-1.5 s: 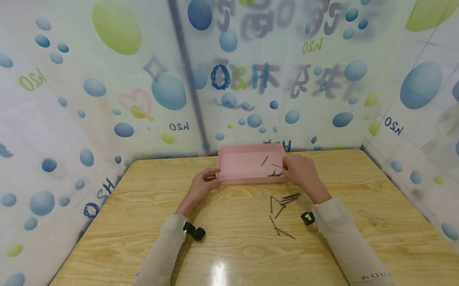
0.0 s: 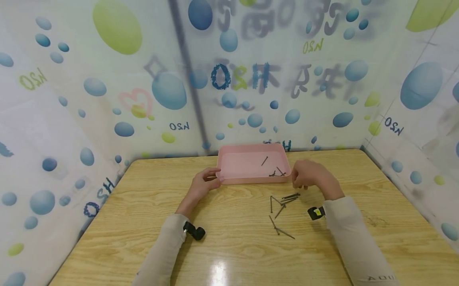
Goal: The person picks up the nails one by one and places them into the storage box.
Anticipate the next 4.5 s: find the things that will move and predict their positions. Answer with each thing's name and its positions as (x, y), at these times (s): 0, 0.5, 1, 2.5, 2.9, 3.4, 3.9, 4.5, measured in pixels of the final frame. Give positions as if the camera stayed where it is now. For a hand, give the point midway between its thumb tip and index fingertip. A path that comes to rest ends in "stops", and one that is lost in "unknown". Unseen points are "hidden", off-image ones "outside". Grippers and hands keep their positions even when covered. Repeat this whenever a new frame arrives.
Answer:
dark metal nail: (289, 196) (289, 196) (289, 196) (286, 190) (285, 187) (282, 182) (280, 176) (278, 171)
right hand: (292, 187) (295, 191) (294, 192) (292, 190) (292, 188) (289, 182) (284, 177) (283, 174)

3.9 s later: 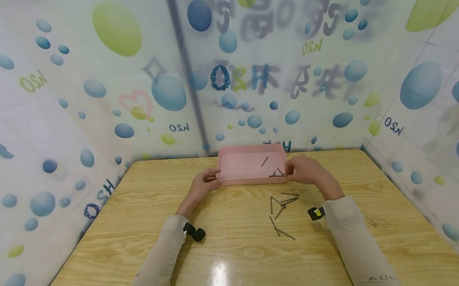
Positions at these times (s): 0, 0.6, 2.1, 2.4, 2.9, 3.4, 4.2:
dark metal nail: (280, 176) (278, 172) (276, 164) (276, 164) (275, 167) hidden hidden
right hand: (284, 178) (283, 175) (282, 166) (280, 165) (280, 164) (283, 177) (291, 193)

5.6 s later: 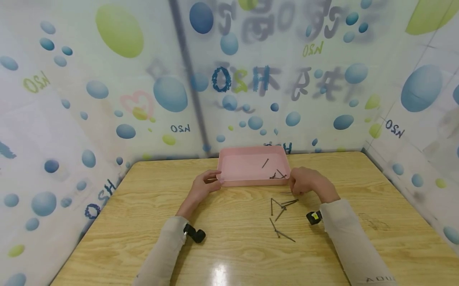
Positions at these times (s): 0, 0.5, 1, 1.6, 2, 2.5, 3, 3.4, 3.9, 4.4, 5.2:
dark metal nail: (286, 192) (285, 190) (283, 187) (281, 180) (280, 178) (280, 175) (279, 171) (278, 169) stops
right hand: (292, 193) (290, 191) (288, 188) (286, 182) (285, 180) (284, 178) (283, 173) (283, 172) stops

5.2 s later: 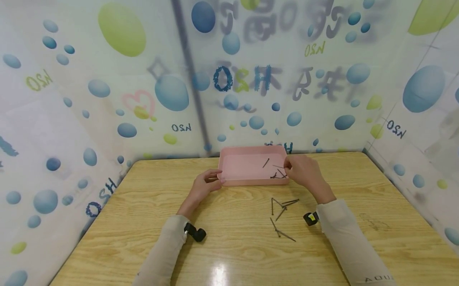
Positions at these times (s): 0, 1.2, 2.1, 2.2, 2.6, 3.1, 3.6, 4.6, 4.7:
dark metal nail: (290, 201) (290, 201) (290, 201) (290, 201) (290, 201) (286, 197) (285, 195) stops
right hand: (283, 169) (280, 171) (290, 195) (291, 195) (293, 198) (293, 195) (295, 193) stops

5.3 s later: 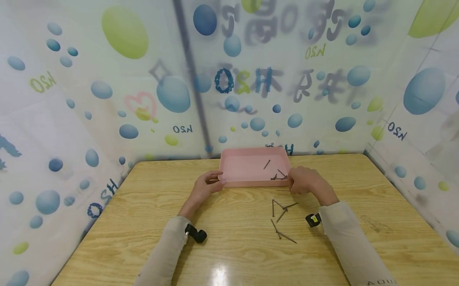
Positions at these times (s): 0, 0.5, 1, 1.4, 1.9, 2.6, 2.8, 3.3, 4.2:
dark metal nail: (284, 191) (283, 189) (283, 188) (282, 188) (283, 187) (281, 182) (280, 180) (280, 174) (282, 174)
right hand: (293, 190) (292, 189) (292, 188) (292, 186) (292, 186) (289, 184) (285, 182) (285, 175) (284, 173)

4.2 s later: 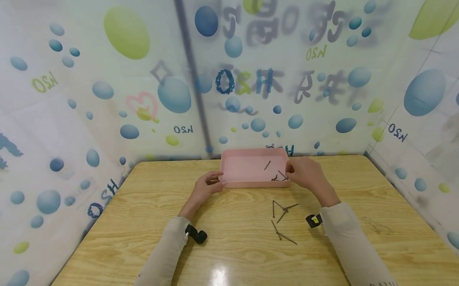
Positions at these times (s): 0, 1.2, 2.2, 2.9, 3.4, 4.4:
dark metal nail: (292, 206) (292, 206) (288, 205) (288, 206) (288, 203) (283, 192)
right hand: (284, 174) (291, 203) (290, 205) (289, 204) (291, 203) (285, 192)

